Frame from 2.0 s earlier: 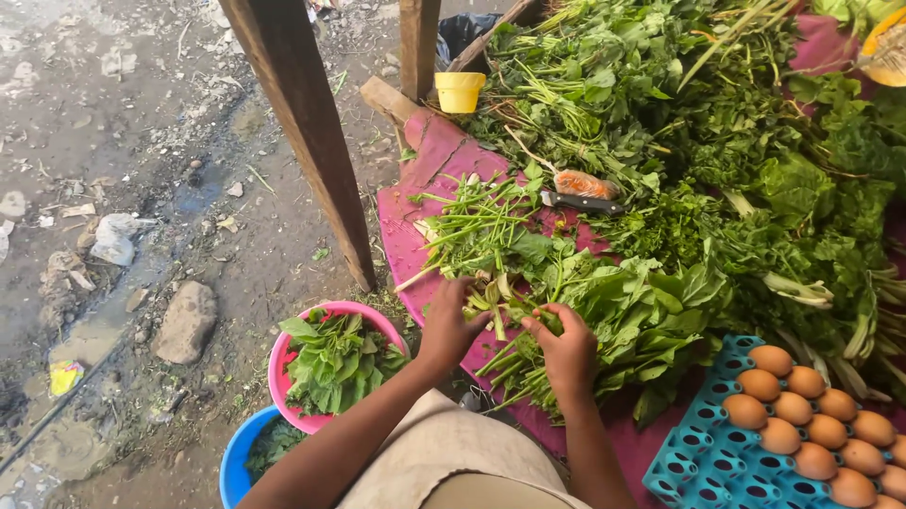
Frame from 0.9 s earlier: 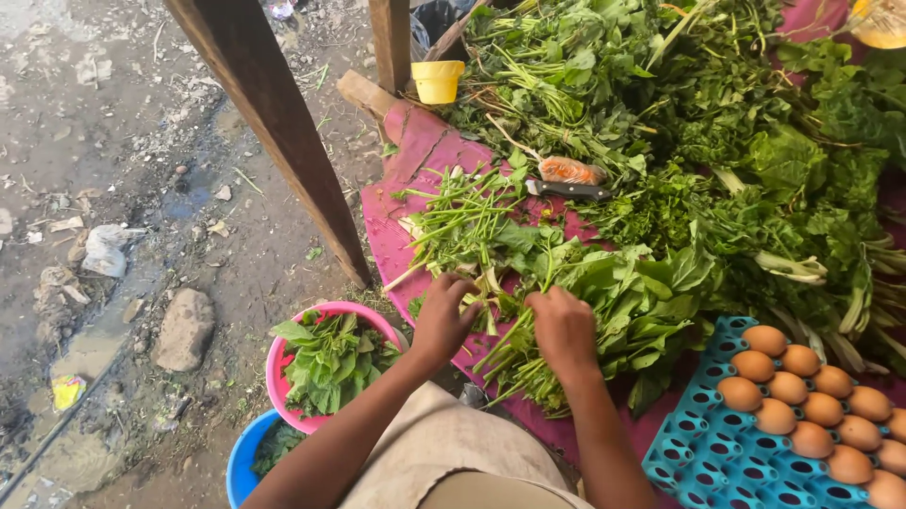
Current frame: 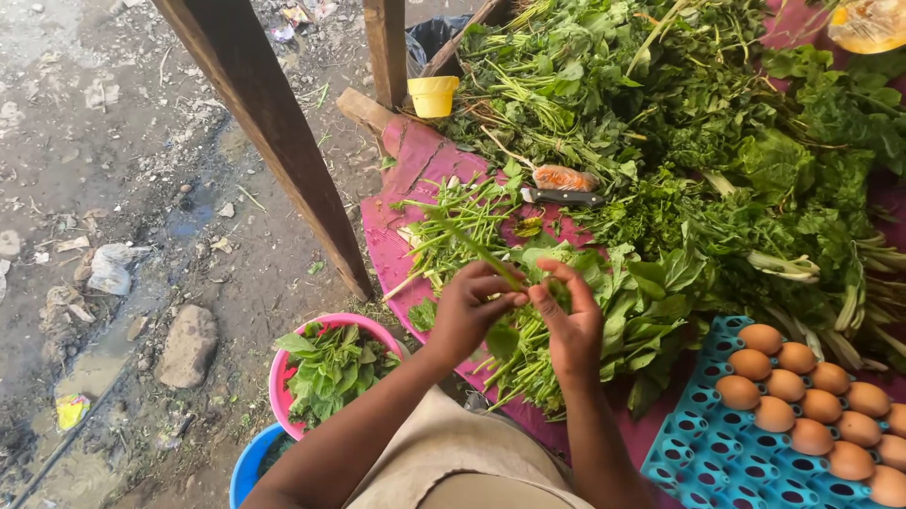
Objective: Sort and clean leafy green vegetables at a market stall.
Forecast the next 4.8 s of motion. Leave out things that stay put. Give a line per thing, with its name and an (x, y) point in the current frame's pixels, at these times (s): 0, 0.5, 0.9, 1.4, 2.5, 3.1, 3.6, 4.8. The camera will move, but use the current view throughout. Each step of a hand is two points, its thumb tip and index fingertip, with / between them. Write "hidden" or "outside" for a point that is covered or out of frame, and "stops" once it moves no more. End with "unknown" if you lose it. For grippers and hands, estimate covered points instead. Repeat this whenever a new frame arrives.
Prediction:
long leafy green stem: (493, 266) (472, 288) (457, 278) (510, 269) hidden hidden hidden hidden
branched leafy green stem: hidden hidden hidden hidden (576, 297) (554, 286) (572, 270) (538, 277)
left hand: (524, 305)/(524, 293) (490, 299)/(500, 296) (462, 273)/(473, 287) (493, 292)/(486, 310) (502, 304)/(503, 288) (526, 282)/(531, 273) (505, 269)/(516, 260) (490, 264)/(499, 263)
right hand: (538, 291)/(543, 266) (500, 330)/(493, 317) (483, 326)/(470, 320) (462, 374)/(477, 376) (579, 316)/(587, 298) (580, 324)/(586, 311) (561, 341)/(568, 324) (572, 301)/(583, 288)

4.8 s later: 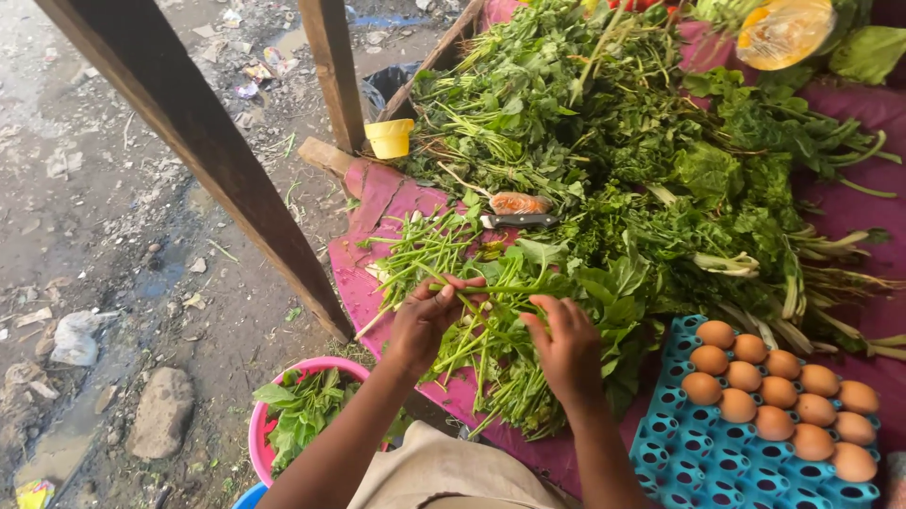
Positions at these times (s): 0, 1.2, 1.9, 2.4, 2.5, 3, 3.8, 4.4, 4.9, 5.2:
branched leafy green stem: (495, 293) (489, 306) (488, 318) (438, 288) (456, 296) (458, 295) hidden hidden hidden hidden
leafy green stem: hidden hidden hidden hidden hidden hidden hidden (543, 273) (530, 270) (518, 284)
handful of plucked green leaves: hidden hidden hidden (566, 326) (559, 309) (564, 332) (638, 327) (704, 369) (616, 330) (566, 308)
left hand: (449, 285)/(459, 284) (442, 280)/(453, 286) (452, 323)/(460, 316) (421, 290)/(429, 281) (444, 300)/(453, 290) (443, 301)/(447, 291) (516, 279)/(476, 227) (494, 303)/(496, 292) (488, 318)/(489, 305) (474, 325)/(476, 310)
right hand: (530, 312)/(538, 300) (536, 325)/(535, 305) (574, 289)/(564, 287) (593, 304)/(586, 303) (537, 317)/(537, 310) (609, 297)/(607, 295) (750, 339)/(724, 340) (788, 365)/(785, 376) (496, 342)/(501, 328) (561, 311)/(569, 315)

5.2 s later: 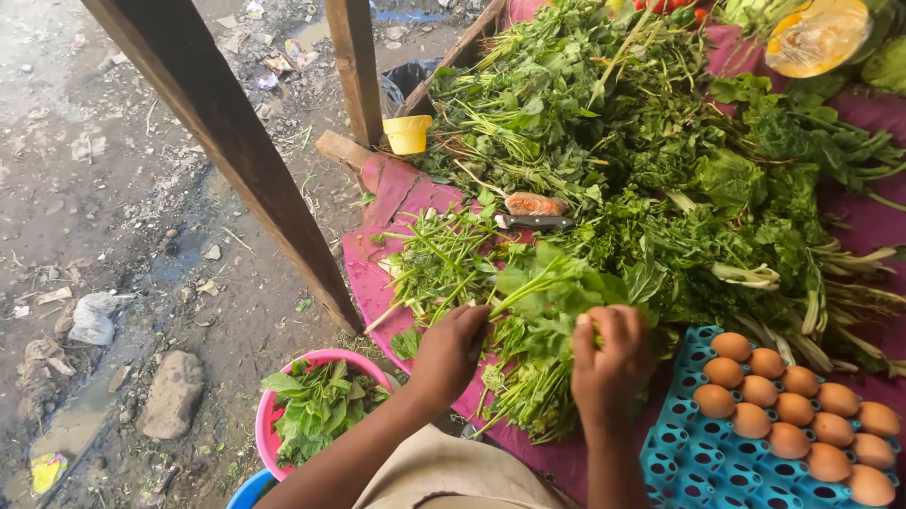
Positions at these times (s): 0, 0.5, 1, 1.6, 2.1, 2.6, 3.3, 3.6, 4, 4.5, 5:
leafy green stem: (535, 287) (485, 329) (472, 341) (480, 323) hidden hidden hidden hidden hidden hidden hidden
handful of plucked green leaves: (583, 314) (517, 362) (497, 398) (555, 421) (588, 403) (588, 402) (535, 364) (523, 363) (579, 340) (517, 365) (440, 362)
small leafy sprig: hidden hidden hidden hidden hidden hidden (482, 336) (511, 334) hidden hidden hidden
left hand: (489, 326)/(491, 311) (472, 341)/(487, 322) (439, 350)/(461, 328) (445, 326)/(452, 310) (481, 291)/(478, 263) (479, 328)/(476, 321) (433, 349)/(448, 325) (470, 357)/(470, 350) (440, 351)/(431, 352) (436, 333)/(428, 329) (403, 303)/(391, 289)
right hand: (578, 317)/(585, 321) (514, 363)/(518, 338) (508, 368)/(509, 352) (586, 356)/(576, 370) (656, 366)/(640, 375) (620, 369)/(622, 363) (525, 340)/(528, 329) (559, 325)/(553, 318) (620, 326)/(612, 326) (532, 332)/(534, 326) (477, 311)/(471, 320)

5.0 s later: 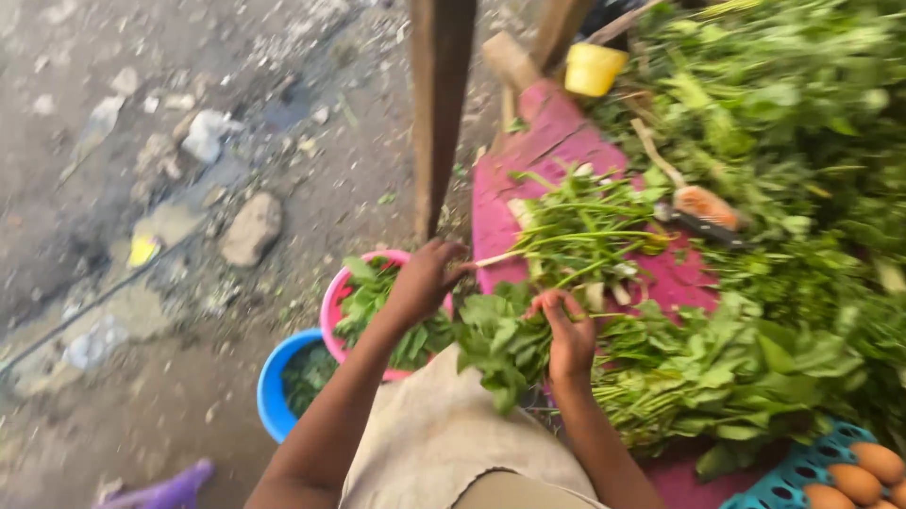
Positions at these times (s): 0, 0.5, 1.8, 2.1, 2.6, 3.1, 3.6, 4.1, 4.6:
handful of plucked green leaves: (504, 339) (523, 252) (622, 73) (451, 332) stops
leafy green stem: hidden hidden hidden hidden hidden (673, 361) (699, 361) (751, 321) (744, 310)
left hand: (473, 268)/(461, 250) (462, 253)/(449, 235) (583, 97)/(617, 32) (486, 151)/(514, 101) (460, 318)/(462, 297) (645, 420)/(638, 387) (647, 383)/(648, 368) (652, 333)/(671, 320) (653, 317)/(661, 300)
right hand: (550, 298)/(539, 304) (567, 231)/(560, 231) (601, 102)/(653, 36) (540, 189)/(582, 128) (551, 346)/(550, 309) (655, 394)/(673, 379) (693, 402)/(713, 391) (758, 356)/(783, 332) (740, 346)/(759, 328)

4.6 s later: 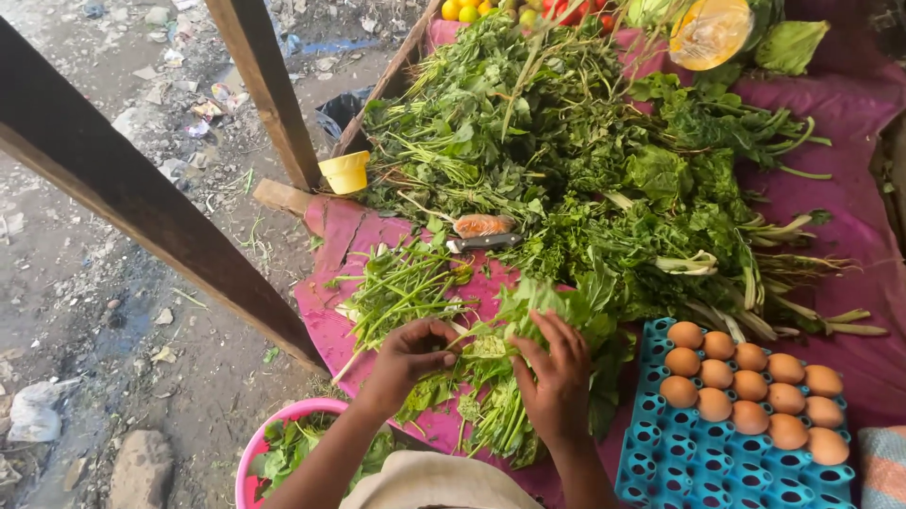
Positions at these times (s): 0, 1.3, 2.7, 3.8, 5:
leafy green stem: (510, 322) (465, 315) (445, 322) hidden hidden
left hand: (451, 358)/(452, 340) (440, 292)/(447, 288) (433, 312)/(444, 309) (474, 365)/(464, 335) (441, 350)/(431, 334)
right hand: (515, 355)/(518, 336) (524, 365)/(518, 340) (469, 343)/(453, 343) (583, 360)/(590, 360) (534, 370)/(538, 355)

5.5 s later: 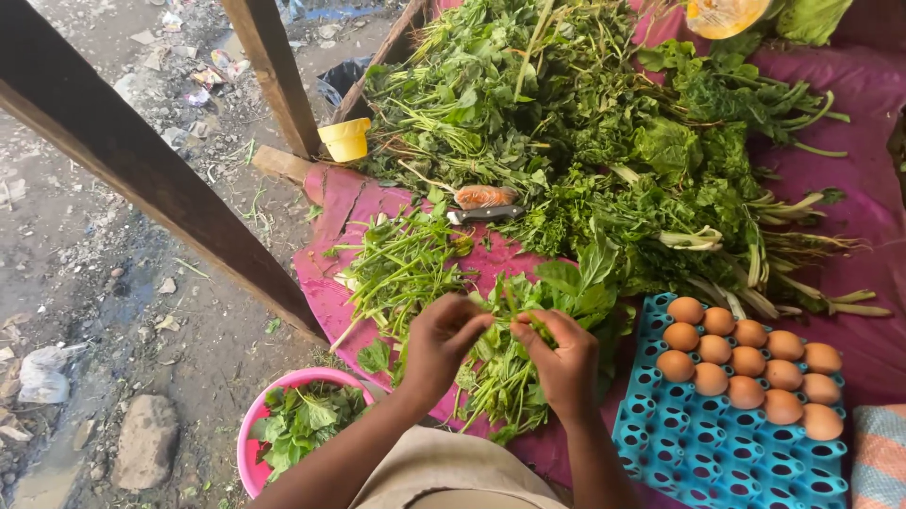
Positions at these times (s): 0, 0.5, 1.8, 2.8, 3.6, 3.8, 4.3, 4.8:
leafy green stem: (512, 332) (535, 345) (523, 348) (525, 348) (477, 303) (454, 281) (457, 292) (445, 280)
left hand: (493, 329)/(487, 319) (478, 322)/(486, 325) (500, 349)/(499, 333) (507, 341)/(506, 306) (480, 313)/(481, 317) (455, 292)/(456, 298) (460, 301)/(468, 300) (432, 291)/(436, 301)
right hand: (516, 327)/(523, 318) (544, 331)/(543, 321) (516, 330)/(520, 323) (529, 332)/(523, 326) (490, 359)/(486, 353) (478, 376)/(478, 376) (482, 339)/(477, 324) (463, 380)/(466, 373)

